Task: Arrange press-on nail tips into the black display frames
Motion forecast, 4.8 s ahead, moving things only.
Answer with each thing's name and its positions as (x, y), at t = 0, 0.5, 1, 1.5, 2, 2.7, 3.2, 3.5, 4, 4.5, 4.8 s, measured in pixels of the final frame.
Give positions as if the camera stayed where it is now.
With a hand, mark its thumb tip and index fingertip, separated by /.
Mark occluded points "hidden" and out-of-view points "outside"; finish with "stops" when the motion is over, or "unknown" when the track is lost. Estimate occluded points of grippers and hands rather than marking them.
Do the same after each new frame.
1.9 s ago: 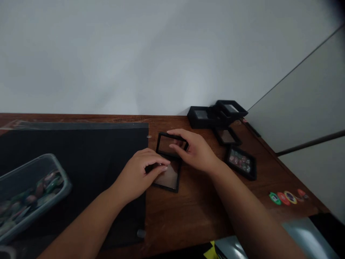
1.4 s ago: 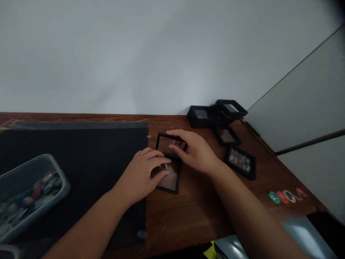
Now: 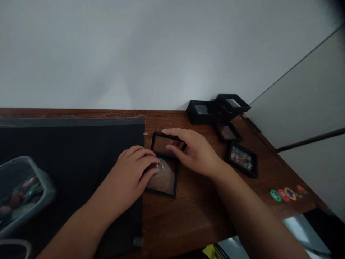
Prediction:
left hand: (156, 167)/(160, 164) (149, 165)/(155, 162) (161, 171)/(166, 165) (159, 167)/(161, 162) (150, 162)/(151, 152) (141, 159)/(149, 154) (142, 157)/(146, 157) (146, 155)/(151, 155) (155, 162)/(161, 165) (154, 164)/(161, 164) (153, 166)/(159, 169)
right hand: (170, 146)/(162, 133) (170, 146)/(163, 132) (171, 145)/(163, 132) (171, 145)/(162, 132) (171, 146)/(162, 133) (170, 157)/(161, 137) (167, 164)/(165, 160) (168, 163)/(170, 163) (175, 151)/(168, 142) (170, 156)/(165, 145) (170, 157)/(165, 145)

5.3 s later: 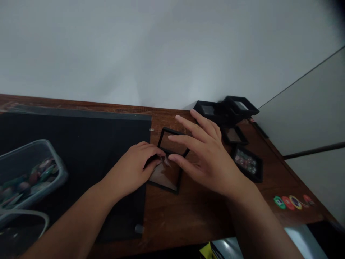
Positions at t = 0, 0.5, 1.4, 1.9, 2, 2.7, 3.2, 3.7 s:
left hand: (159, 160)/(165, 158) (163, 165)/(168, 161) (155, 162)/(161, 161) (159, 166)/(162, 161) (159, 166)/(162, 161) (159, 166)/(159, 163) (157, 163)/(163, 157) (159, 164)/(162, 159)
right hand: (173, 154)/(170, 142) (175, 154)/(170, 146) (171, 164)/(163, 165) (169, 167)/(164, 165) (168, 166)/(164, 164) (163, 166)/(162, 162) (162, 165)/(164, 162) (164, 164)/(166, 161)

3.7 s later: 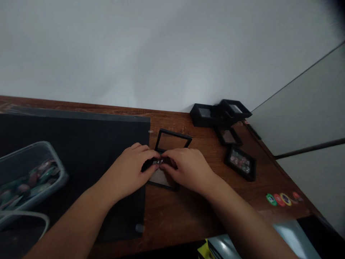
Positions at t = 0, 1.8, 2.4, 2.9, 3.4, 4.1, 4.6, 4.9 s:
green nail tip: hidden hidden hidden (34, 169) (88, 169) (155, 168) (155, 167) (156, 164)
right hand: (163, 164)/(165, 161) (165, 167)/(164, 163) (163, 166)/(161, 159) (165, 166)/(161, 159) (163, 165)/(161, 159) (157, 177)/(151, 167) (157, 171)/(157, 171) (160, 161)/(158, 165)

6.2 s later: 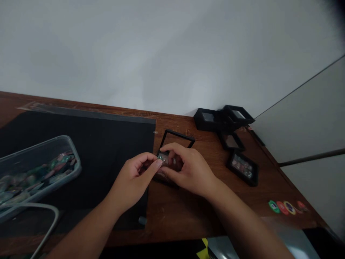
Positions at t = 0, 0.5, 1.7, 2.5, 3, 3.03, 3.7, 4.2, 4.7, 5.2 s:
green nail tip: (162, 158) (162, 160) hidden (164, 166) (166, 164) (166, 164) (165, 162) (164, 160) (163, 165) (164, 166)
left hand: (163, 161)/(162, 166) (157, 162)/(156, 159) (159, 168)/(164, 164) (159, 172)/(165, 160) (158, 170)/(166, 159) (159, 170)/(166, 159) (158, 171)/(164, 159) (159, 171)/(163, 157) (159, 170)/(165, 160) (162, 169)/(165, 160)
right hand: (161, 169)/(161, 156) (168, 168)/(168, 161) (166, 165)/(166, 156) (166, 169)/(166, 157) (171, 168)/(169, 163) (171, 168)/(169, 164) (169, 163)/(172, 166) (175, 163)/(173, 164) (171, 165)/(170, 164) (174, 170)/(174, 165)

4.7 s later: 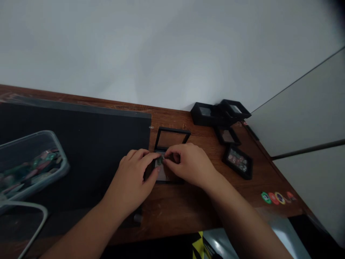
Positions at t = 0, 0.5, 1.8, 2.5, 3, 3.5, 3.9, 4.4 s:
green nail tip: (160, 161) (160, 162) (158, 162) (160, 162) (159, 160) (159, 156) stops
left hand: (155, 166)/(161, 156) (158, 165)/(161, 155) (156, 165)/(159, 158) (158, 165)/(161, 155) (158, 163)/(162, 154) (157, 160)/(159, 149) (155, 157)/(154, 151) (154, 158)/(156, 158)
right hand: (168, 160)/(166, 160) (170, 166)/(170, 160) (171, 163)/(171, 161) (172, 158)/(169, 157) (170, 159)/(167, 157) (170, 157)/(167, 156) (169, 157)/(166, 154) (169, 155)/(166, 153)

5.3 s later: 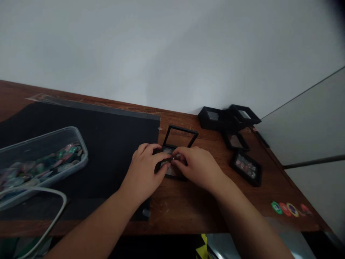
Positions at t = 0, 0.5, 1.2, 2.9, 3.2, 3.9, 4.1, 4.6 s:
left hand: (166, 161)/(171, 157) (166, 162)/(170, 154) (155, 153)/(157, 153) unknown

